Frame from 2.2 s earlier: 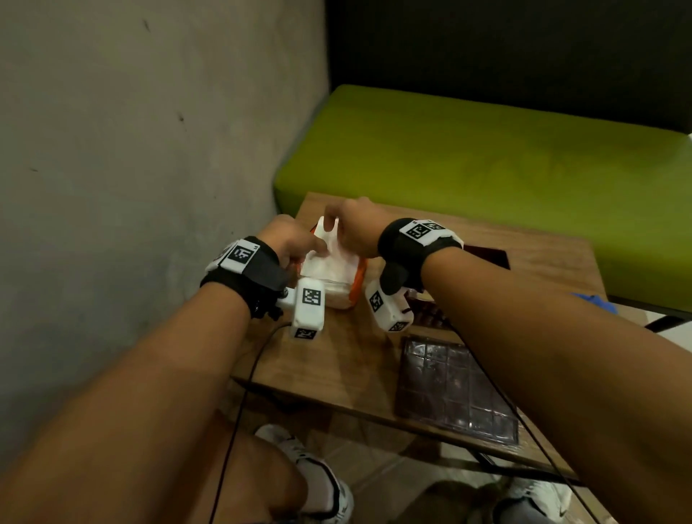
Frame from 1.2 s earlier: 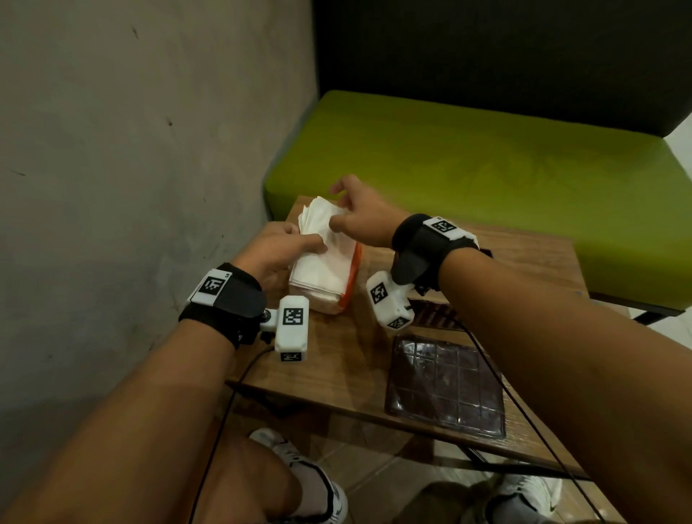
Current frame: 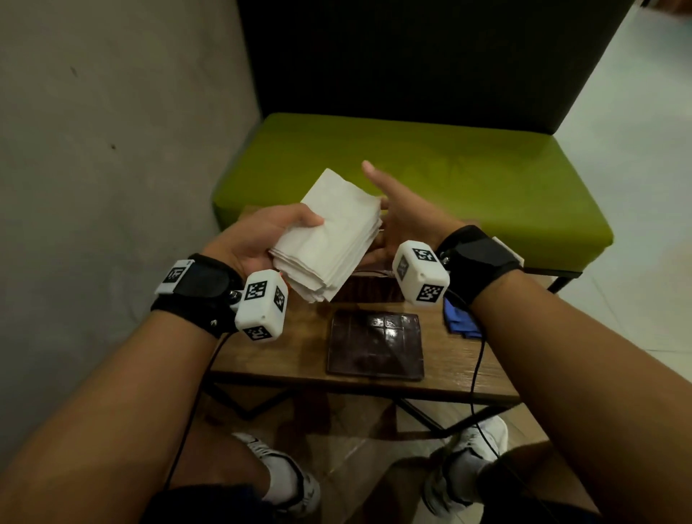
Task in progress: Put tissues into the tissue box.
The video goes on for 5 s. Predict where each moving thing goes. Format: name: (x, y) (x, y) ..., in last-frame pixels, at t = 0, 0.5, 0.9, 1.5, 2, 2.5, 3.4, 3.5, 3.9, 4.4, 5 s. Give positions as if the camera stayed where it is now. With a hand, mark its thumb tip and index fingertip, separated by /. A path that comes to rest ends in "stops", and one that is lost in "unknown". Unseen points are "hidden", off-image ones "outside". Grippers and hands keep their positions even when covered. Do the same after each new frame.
stack of white tissues: (330, 234) (358, 248) (363, 234) (361, 251) (363, 294) (365, 278) (375, 278) (369, 289) (370, 300) (375, 262) (374, 266)
left hand: (322, 227)/(333, 237) (346, 238)/(347, 241) (306, 208)/(354, 244) (350, 228)/(351, 239) (365, 232)/(355, 245) (362, 235)/(366, 243) (346, 222)/(359, 246) (347, 221)/(367, 251) (360, 259)/(366, 274) (347, 237)/(360, 247) (348, 235)/(364, 246)
right hand: (355, 174)/(351, 217) (376, 221)/(380, 221) (393, 220)/(394, 218) (399, 223)/(384, 237) (384, 251)/(373, 249) (381, 218)/(381, 227) (377, 247)/(374, 246) (371, 257)/(367, 256) (356, 274)/(356, 256) (423, 220)/(379, 247) (401, 237)/(395, 238)

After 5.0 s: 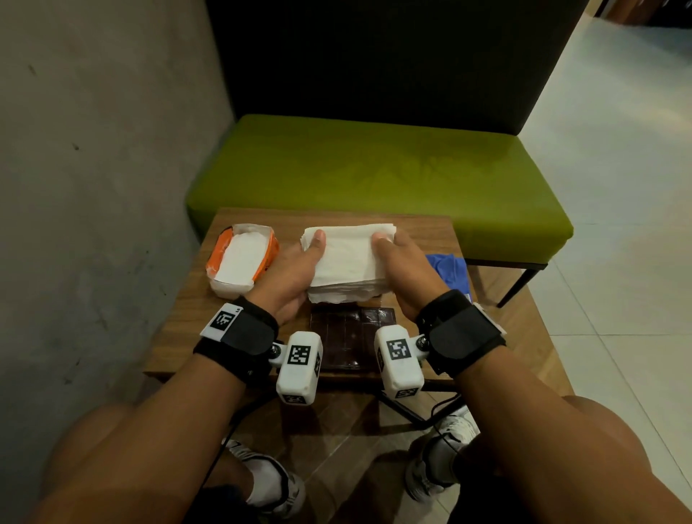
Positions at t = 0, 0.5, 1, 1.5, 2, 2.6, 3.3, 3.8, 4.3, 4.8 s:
stack of white tissues: (348, 261) (346, 243) (343, 245) (344, 256) (342, 260) (345, 261) (343, 264) (343, 263) (335, 260) (335, 260)
left hand: (322, 232)/(338, 242) (317, 239)/(304, 231) (317, 242)/(304, 233) (318, 252)/(309, 238) (322, 272)/(320, 257) (325, 274)/(322, 257) (318, 276)/(316, 258) (328, 274)/(312, 264) (245, 232)/(254, 240) (226, 261)/(224, 260)
right hand: (373, 233)/(368, 234) (378, 217)/(373, 221) (379, 237)/(378, 231) (372, 241)/(374, 235) (373, 239)/(372, 238) (373, 246)/(364, 252) (376, 260)/(364, 261) (380, 254)/(375, 260) (352, 225)/(353, 235) (247, 244)/(224, 242)

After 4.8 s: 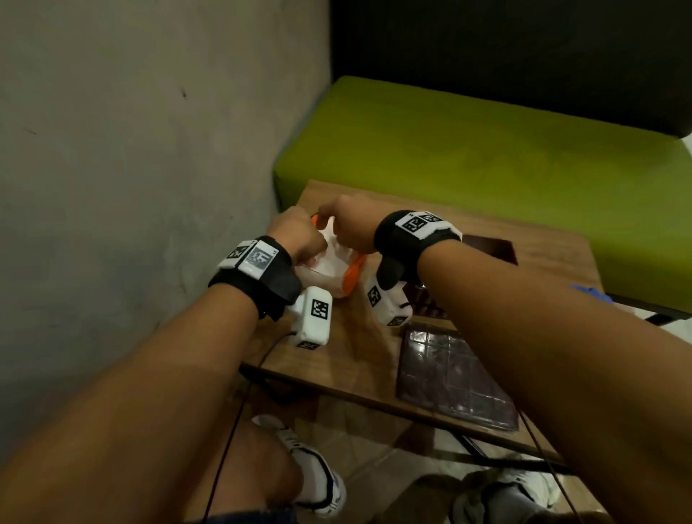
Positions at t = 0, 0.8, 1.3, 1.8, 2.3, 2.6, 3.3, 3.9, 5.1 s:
stack of white tissues: (331, 259) (332, 259) (334, 239) (377, 232) (456, 256) (483, 260) (486, 316) (490, 295) (485, 299)
left hand: (318, 247)/(316, 246) (348, 255)/(333, 244) (341, 249)/(339, 233) (372, 235)/(385, 219) (434, 206)/(416, 215) (438, 201)/(431, 224) (520, 280)/(495, 300) (501, 250)/(502, 275) (466, 209)/(477, 260)
right hand: (346, 232)/(320, 225) (337, 243)/(317, 218) (353, 228)/(336, 194) (389, 181)/(385, 194) (524, 213)/(498, 229) (563, 225)/(529, 241) (514, 250)/(519, 263) (567, 244)/(524, 258) (545, 244)/(523, 274)

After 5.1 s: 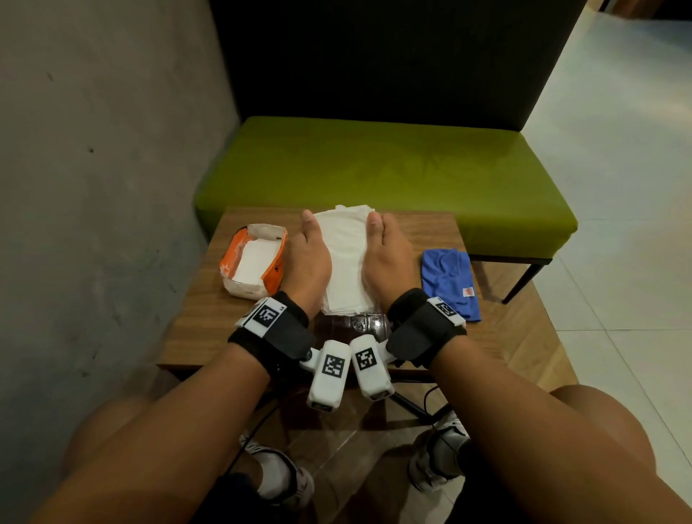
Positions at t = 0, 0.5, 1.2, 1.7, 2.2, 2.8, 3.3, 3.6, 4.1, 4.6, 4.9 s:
stack of white tissues: (346, 260) (344, 253) (335, 252) (351, 268) (344, 258) (340, 254) (350, 255) (346, 254) (343, 256) (343, 256) (348, 259)
left hand: (308, 198)/(337, 235) (322, 206)/(339, 226) (303, 210)/(318, 227) (329, 217)/(343, 236) (311, 220)/(327, 238) (325, 206)/(347, 240) (330, 250)/(335, 241) (324, 243)/(332, 238) (314, 229)/(314, 234) (342, 295)/(309, 220) (342, 293)/(318, 231)
right hand: (375, 214)/(368, 238) (359, 199)/(353, 221) (363, 238)/(354, 254) (362, 216)/(362, 239) (351, 251)/(349, 254) (372, 266)/(365, 259) (368, 217)/(370, 229) (367, 219)/(365, 228) (370, 223)/(377, 226) (376, 227)/(372, 223) (384, 232)/(375, 227)

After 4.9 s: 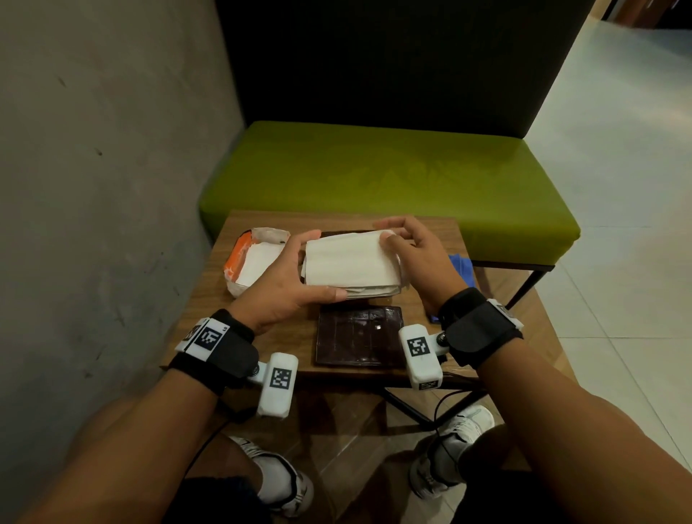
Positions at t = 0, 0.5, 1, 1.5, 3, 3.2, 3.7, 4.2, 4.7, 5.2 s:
stack of white tissues: (351, 264) (360, 261) (367, 253) (358, 236) (352, 245) (353, 244) (352, 244) (352, 246) (313, 231) (313, 231)
left hand: (346, 298)/(322, 236) (343, 270)/(324, 219) (323, 252)/(331, 238) (324, 250)/(328, 231) (334, 272)/(328, 245) (333, 264)/(330, 241) (333, 270)/(328, 247) (328, 250)/(326, 244) (244, 260)/(248, 266) (266, 270)/(245, 251)
right hand: (388, 237)/(379, 232) (395, 233)/(389, 233) (396, 232)/(389, 225) (389, 236)/(389, 226) (378, 257)/(373, 252) (377, 261)/(372, 254) (377, 260)/(367, 256) (390, 242)/(373, 240) (304, 231)/(298, 238) (277, 264)/(263, 252)

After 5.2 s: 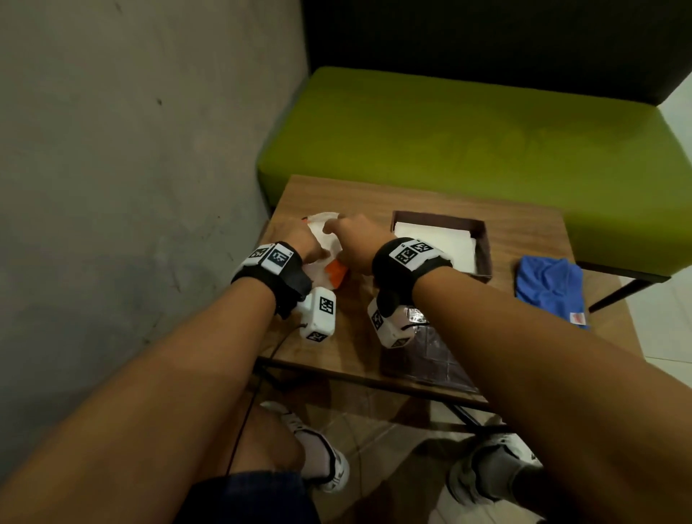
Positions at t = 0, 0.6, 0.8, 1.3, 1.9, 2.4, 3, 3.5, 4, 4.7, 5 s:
stack of white tissues: (324, 246) (321, 233) (319, 227) (367, 217) (471, 257) (458, 263) (444, 248) (459, 265) (461, 268) (464, 281) (463, 304)
left hand: (330, 253)/(307, 227) (326, 249)/(313, 235) (323, 236)/(311, 222) (357, 205)/(366, 193) (416, 209)/(423, 242) (429, 212)/(433, 247) (432, 229)/(438, 224) (440, 238)/(456, 233) (404, 203)/(421, 224) (423, 187)/(417, 206) (467, 255)/(456, 268)
right hand: (345, 250)/(329, 232) (340, 235)/(326, 202) (348, 231)/(338, 190) (379, 156)/(369, 180) (503, 216)/(487, 235) (486, 214)/(475, 237) (469, 230)/(458, 210) (493, 199)/(460, 230) (476, 220)/(457, 243) (465, 229)/(456, 253) (440, 247)/(447, 273)

